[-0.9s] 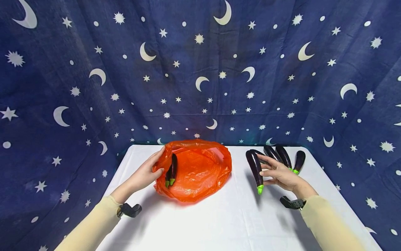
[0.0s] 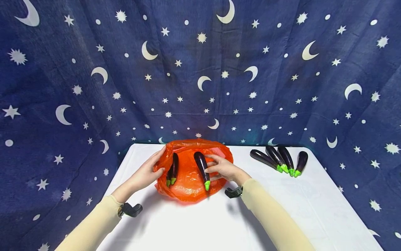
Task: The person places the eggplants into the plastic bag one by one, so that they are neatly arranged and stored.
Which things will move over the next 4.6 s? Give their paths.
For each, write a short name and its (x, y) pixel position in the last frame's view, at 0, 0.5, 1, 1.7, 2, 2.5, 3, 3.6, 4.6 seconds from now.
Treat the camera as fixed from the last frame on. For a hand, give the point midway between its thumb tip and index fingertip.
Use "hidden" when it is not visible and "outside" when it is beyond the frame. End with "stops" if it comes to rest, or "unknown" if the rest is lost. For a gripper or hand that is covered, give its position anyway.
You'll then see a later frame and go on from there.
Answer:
dark purple eggplant with green stem: (202, 169) (189, 162) (184, 163) (180, 164) stops
right hand: (205, 163) (191, 158) (185, 158) (181, 163) (181, 162) (186, 160) (194, 164) (213, 166) (273, 158)

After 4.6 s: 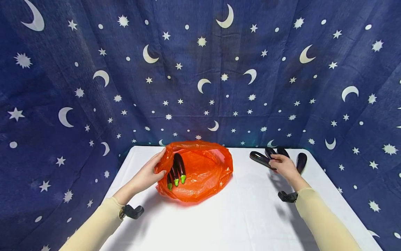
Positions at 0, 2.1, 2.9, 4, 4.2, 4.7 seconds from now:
dark purple eggplant with green stem: (301, 162) hidden (307, 180) stops

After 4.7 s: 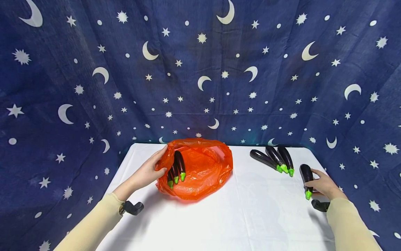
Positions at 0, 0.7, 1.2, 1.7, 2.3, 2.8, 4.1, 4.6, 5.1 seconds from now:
dark purple eggplant with green stem: (307, 180) (307, 180) (308, 178) (299, 167) (280, 162) (263, 161) (208, 166) (194, 160) (187, 158)
right hand: (312, 179) (312, 178) (315, 177) (306, 167) (286, 160) (269, 161) (212, 164) (197, 159) (189, 157)

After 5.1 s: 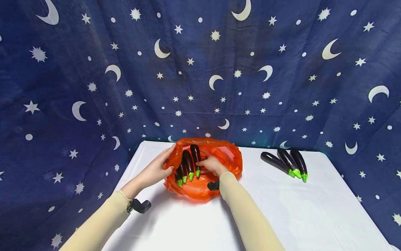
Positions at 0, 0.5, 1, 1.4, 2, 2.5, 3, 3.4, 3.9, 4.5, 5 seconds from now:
right hand: (198, 157) (195, 160) (194, 161) (198, 161) (207, 165) (223, 174) (247, 174) (264, 171) (277, 164) (281, 160) (280, 161)

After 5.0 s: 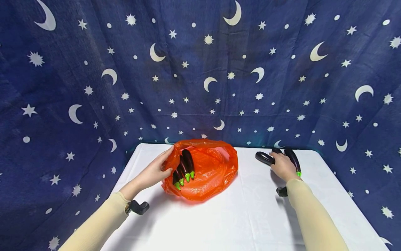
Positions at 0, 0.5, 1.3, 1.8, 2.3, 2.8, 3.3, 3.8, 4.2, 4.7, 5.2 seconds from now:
dark purple eggplant with green stem: (268, 160) (265, 163) (263, 169) (263, 169) (262, 168) (262, 169) (262, 169) (262, 169) (262, 169) (262, 166) (258, 158)
right hand: (274, 160) (268, 162) (266, 168) (266, 168) (266, 169) (266, 169) (266, 169) (266, 169) (266, 169) (266, 166) (263, 158)

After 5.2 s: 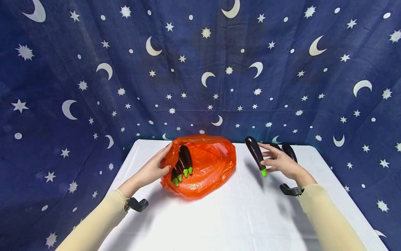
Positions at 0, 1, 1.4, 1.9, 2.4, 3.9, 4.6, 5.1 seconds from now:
dark purple eggplant with green stem: (256, 154) (206, 164) (200, 160) (195, 156) stops
right hand: (261, 154) (210, 163) (203, 159) (197, 156) (196, 155) (199, 158) (211, 165) (219, 165)

